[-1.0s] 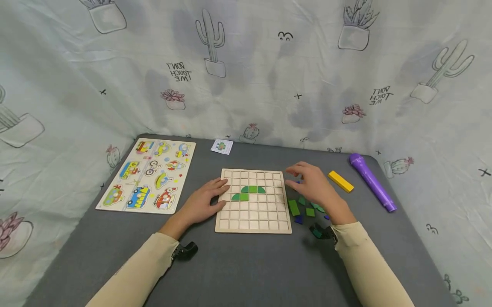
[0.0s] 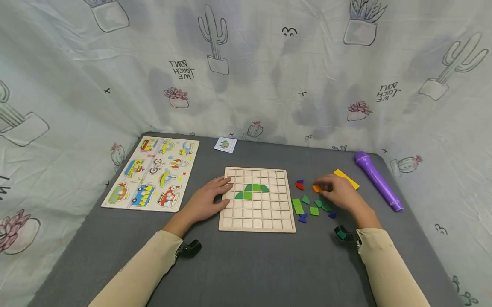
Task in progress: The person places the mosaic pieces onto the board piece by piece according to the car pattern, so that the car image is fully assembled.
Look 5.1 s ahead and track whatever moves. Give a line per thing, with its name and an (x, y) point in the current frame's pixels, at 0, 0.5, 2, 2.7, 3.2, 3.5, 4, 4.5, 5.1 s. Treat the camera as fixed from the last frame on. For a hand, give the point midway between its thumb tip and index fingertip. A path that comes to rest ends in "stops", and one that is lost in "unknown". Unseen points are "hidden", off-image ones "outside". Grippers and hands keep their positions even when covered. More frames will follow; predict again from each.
orange square tile: (317, 188) (317, 189) (265, 184) (259, 192) (256, 195) stops
right hand: (317, 189) (316, 192) (264, 187) (256, 196) (255, 198) (254, 199) (269, 185) (300, 176) (300, 188)

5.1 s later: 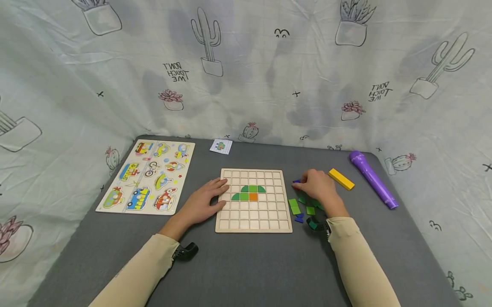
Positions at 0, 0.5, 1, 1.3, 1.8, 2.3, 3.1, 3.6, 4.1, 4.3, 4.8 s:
red quarter-circle tile: (296, 186) (300, 186) (303, 185) (303, 185) (303, 181) (291, 177) (273, 182) (263, 195) stops
right hand: (296, 188) (300, 187) (301, 188) (301, 189) (300, 183) (289, 181) (269, 188) (259, 199) (258, 200) (259, 199) (273, 184)

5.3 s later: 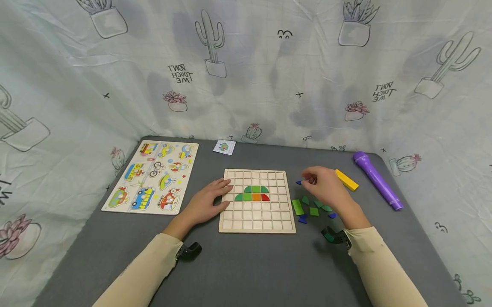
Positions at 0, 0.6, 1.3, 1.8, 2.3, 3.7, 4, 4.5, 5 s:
green quarter-circle tile: (305, 200) (305, 200) (304, 196) (287, 186) (278, 193) (273, 197) stops
right hand: (301, 182) (313, 191) (301, 197) (285, 189) (275, 197) (272, 196) (278, 192) (291, 183) (310, 183)

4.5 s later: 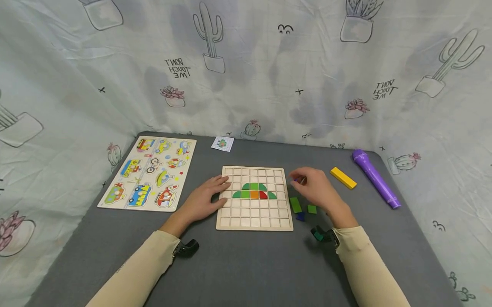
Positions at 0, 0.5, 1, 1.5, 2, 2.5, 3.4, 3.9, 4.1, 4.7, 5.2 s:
green quarter-circle tile: (317, 202) (317, 202) (317, 202) (316, 202) (315, 200) (313, 199) (312, 194) (302, 188) (297, 187) (274, 186) (259, 190)
right hand: (290, 181) (308, 181) (321, 193) (313, 203) (313, 200) (310, 200) (311, 195) (301, 191) (295, 190) (272, 190) (256, 194)

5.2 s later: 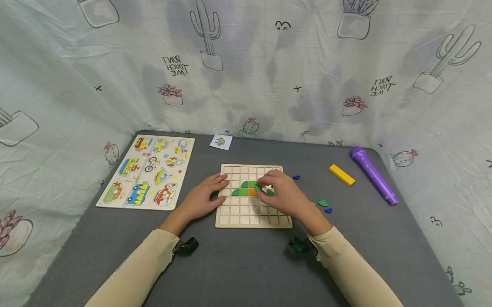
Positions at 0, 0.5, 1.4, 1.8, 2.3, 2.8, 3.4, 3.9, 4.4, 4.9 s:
green quarter-circle tile: (258, 188) (242, 192) (234, 199) stops
right hand: (255, 192) (239, 196) (231, 203) (234, 202) (245, 196) (278, 186) (292, 197) stops

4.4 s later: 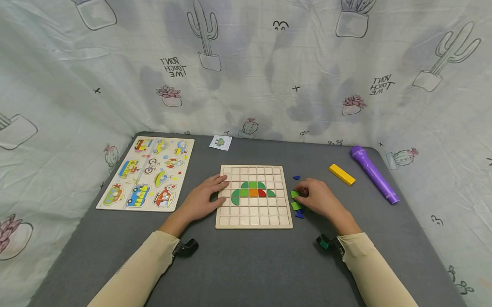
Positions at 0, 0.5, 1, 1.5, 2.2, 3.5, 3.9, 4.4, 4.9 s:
light green square tile: (294, 194) (292, 192) (283, 187) (267, 186) (246, 193) (244, 201) stops
right hand: (293, 196) (291, 195) (281, 191) (265, 190) (243, 198) (245, 201) (274, 189) (305, 191) (309, 202)

